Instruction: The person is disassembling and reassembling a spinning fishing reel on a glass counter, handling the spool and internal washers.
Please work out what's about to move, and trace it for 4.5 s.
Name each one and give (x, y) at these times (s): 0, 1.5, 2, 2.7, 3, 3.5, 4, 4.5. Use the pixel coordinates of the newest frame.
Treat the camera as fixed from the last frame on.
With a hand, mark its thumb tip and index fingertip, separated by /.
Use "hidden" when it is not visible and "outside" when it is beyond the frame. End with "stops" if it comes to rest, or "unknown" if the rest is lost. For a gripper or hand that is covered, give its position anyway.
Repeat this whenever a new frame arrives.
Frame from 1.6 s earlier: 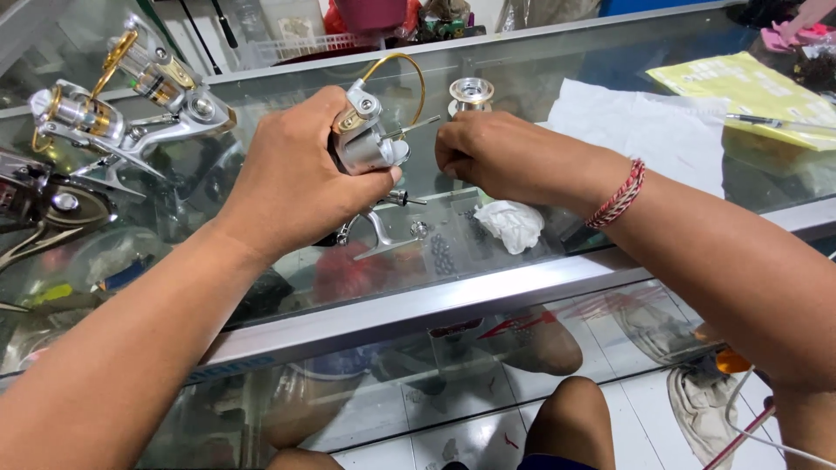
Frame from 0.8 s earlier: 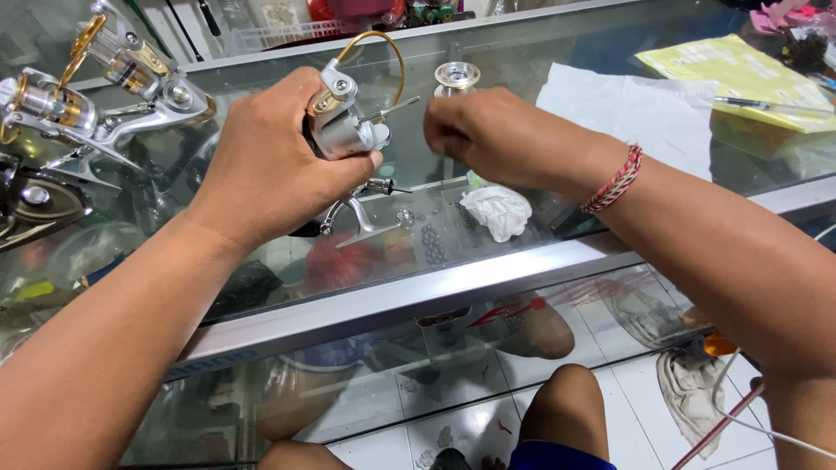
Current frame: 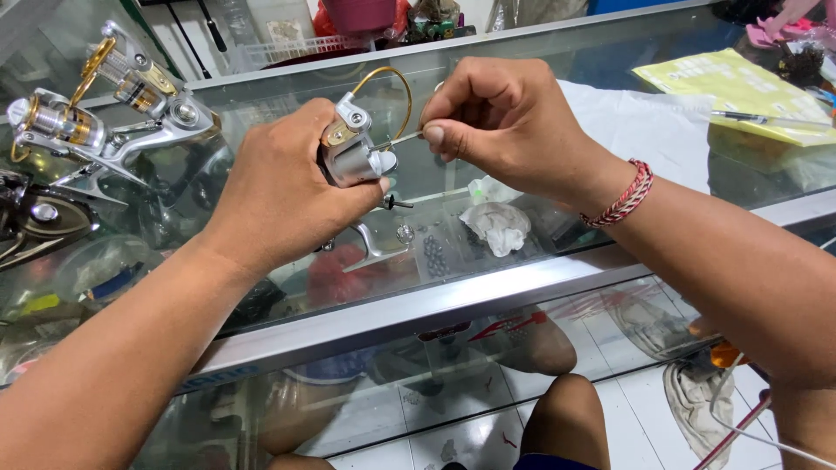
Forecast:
silver spinning reel body with gold bail: (353, 151) (363, 154) (351, 139) (297, 134) (344, 115) (449, 193) (454, 177) (438, 130)
chrome crank handle with black knob: (327, 244) (327, 244) (327, 244) (327, 244) (327, 244) (327, 244) (342, 211) (331, 207)
left hand: (379, 182)/(335, 162) (363, 174)/(346, 136) (389, 167)/(341, 132) (359, 165)/(308, 103) (406, 146)/(364, 83) (404, 259)/(425, 195) (374, 209)/(377, 199) (364, 170)/(358, 161)
right hand: (420, 134)/(431, 128) (407, 142)/(414, 138) (446, 106)/(436, 74) (470, 120)/(466, 114) (512, 225)/(456, 171) (539, 314)/(507, 307) (494, 261)/(471, 261) (488, 209)/(466, 217)

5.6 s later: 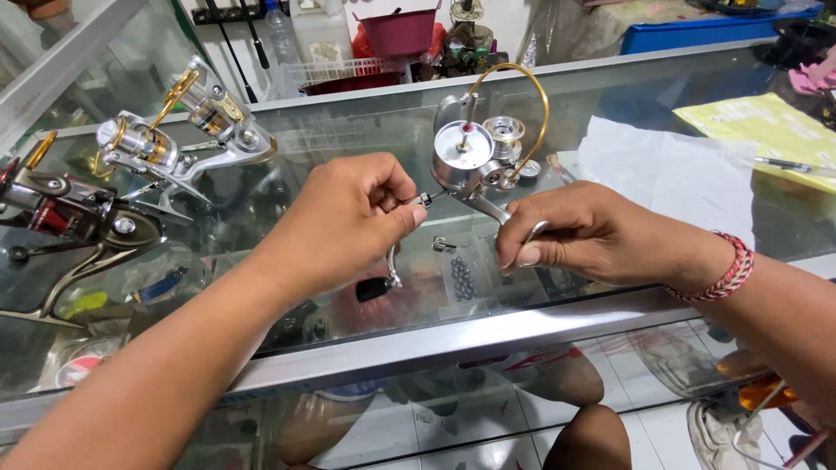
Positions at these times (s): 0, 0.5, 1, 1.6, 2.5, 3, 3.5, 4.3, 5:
silver spinning reel body with gold bail: (465, 159) (467, 162) (466, 158) (469, 160) (462, 162) (428, 163) (438, 195) (409, 163) (418, 166)
chrome crank handle with black knob: (392, 255) (395, 254) (385, 266) (389, 258) (389, 268) (387, 206) (377, 226) (359, 259) (374, 253)
small chrome handle screw cap: (441, 244) (441, 244) (441, 244) (441, 244) (441, 244) (441, 244) (441, 244) (441, 244) (480, 166)
left hand: (422, 212)/(407, 217) (429, 210)/(414, 218) (414, 211)/(403, 207) (420, 205)/(407, 215) (418, 216)/(410, 219) (442, 217)/(423, 147) (454, 224)/(443, 181) (422, 189)/(411, 145) (426, 163)/(419, 142)
right hand: (520, 256)/(505, 268) (516, 272)/(502, 277) (525, 247)/(507, 258) (518, 273)/(504, 279) (521, 248)/(503, 266) (456, 284)/(434, 293) (482, 231)/(485, 199) (460, 235)/(435, 209) (488, 170)/(477, 155)

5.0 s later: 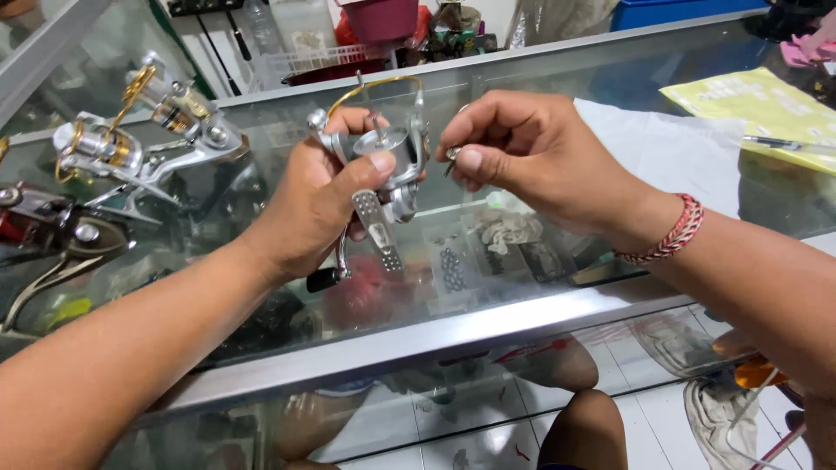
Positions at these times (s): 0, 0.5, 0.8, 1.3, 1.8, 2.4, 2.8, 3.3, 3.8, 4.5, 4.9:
silver spinning reel body with gold bail: (385, 159) (395, 163) (398, 166) (406, 172) (406, 179) (396, 177) (398, 191) (400, 204) stops
chrome crank handle with black knob: (340, 253) (361, 249) (357, 254) (358, 264) (351, 271) (344, 273) (341, 287) (342, 303) stops
small chrome handle screw cap: (452, 157) (443, 169) (440, 178) (440, 190) (440, 202) (431, 205) (435, 216) (439, 233) (437, 227) stops
left hand: (391, 157)/(387, 134) (397, 166)/(393, 144) (407, 167)/(397, 147) (416, 170)/(400, 149) (419, 168)/(407, 162) (405, 167)/(396, 159) (403, 180)/(404, 172) (410, 196)/(406, 189) (406, 186)/(402, 185) stops
right hand: (457, 162)/(446, 145) (447, 174)/(442, 159) (443, 189)/(443, 149) (441, 195)/(439, 159) (435, 202)/(433, 161) (432, 208)/(442, 202) (435, 224)/(447, 224) (436, 250)/(434, 221) (433, 245)/(449, 238) (437, 239)/(455, 235) (431, 241)/(472, 248)

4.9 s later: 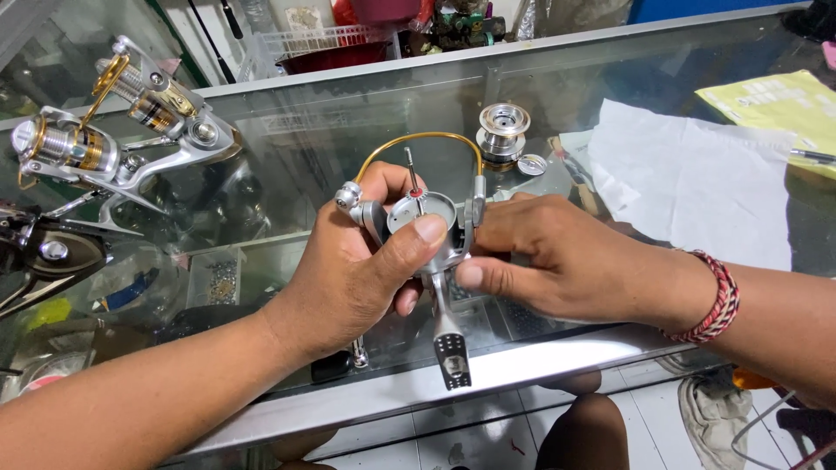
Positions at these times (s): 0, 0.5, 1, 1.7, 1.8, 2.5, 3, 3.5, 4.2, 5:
right hand: (459, 280)/(502, 282) (462, 291)/(479, 266) (470, 282)/(462, 252) (476, 328)/(476, 305) (472, 295)/(486, 283) (483, 316)/(496, 288) (478, 283)/(493, 275) (469, 268)/(497, 256) (472, 269)/(480, 253) (466, 272)/(487, 266)

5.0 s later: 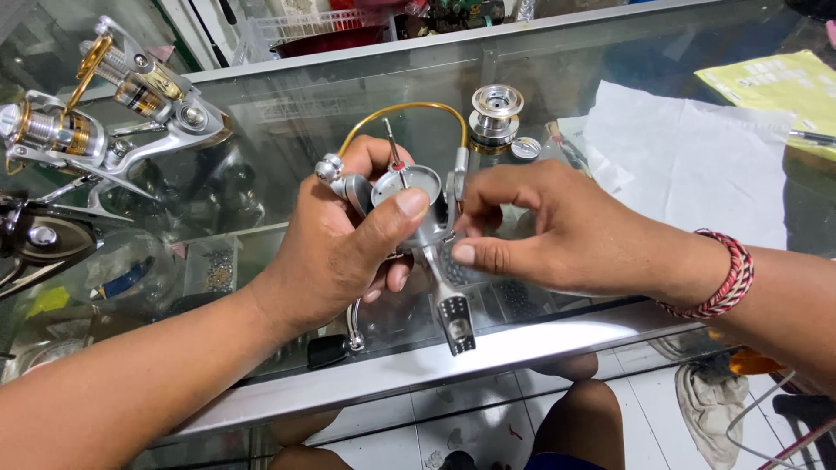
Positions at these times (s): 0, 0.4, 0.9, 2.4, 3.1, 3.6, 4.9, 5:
silver spinning reel body with gold bail: (409, 202) (411, 206) (409, 204) (408, 201) (418, 215) (411, 211) (415, 219) (415, 221)
chrome crank handle with black knob: (353, 324) (353, 329) (353, 326) (350, 320) (355, 320) (354, 302) (337, 290) (337, 290)
left hand: (419, 196)/(412, 179) (423, 202)/(415, 185) (421, 198)/(414, 180) (420, 196)/(413, 177) (433, 220)/(423, 204) (390, 215)/(418, 184) (405, 219)/(441, 187) (406, 220)/(449, 174)
right hand: (452, 253)/(474, 248) (452, 264)/(465, 263) (450, 263)/(464, 265) (452, 250)/(464, 233) (447, 262)/(446, 189) (447, 248)/(440, 162) (446, 256)/(424, 145) (444, 258)/(425, 134)

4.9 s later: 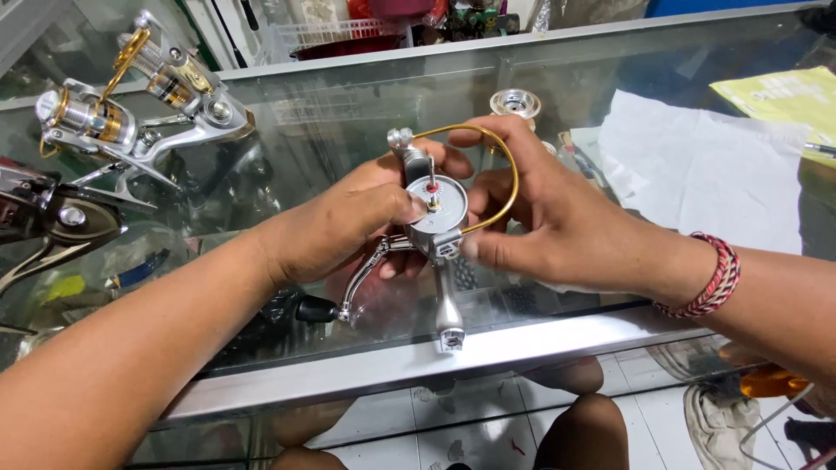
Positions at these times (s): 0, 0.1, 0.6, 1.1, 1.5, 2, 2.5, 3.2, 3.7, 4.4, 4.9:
left hand: (428, 209)/(462, 183) (428, 211)/(469, 171) (426, 212)/(462, 183) (432, 219)/(476, 169) (431, 219)/(475, 171) (433, 216)/(478, 171) (440, 218)/(481, 171) (439, 218)/(481, 168) (435, 220)/(482, 164) (437, 214)/(479, 166) (426, 209)/(472, 170)
right hand: (464, 250)/(447, 141) (462, 253)/(449, 130) (463, 243)/(458, 134) (470, 257)/(455, 121) (472, 255)/(464, 114) stops

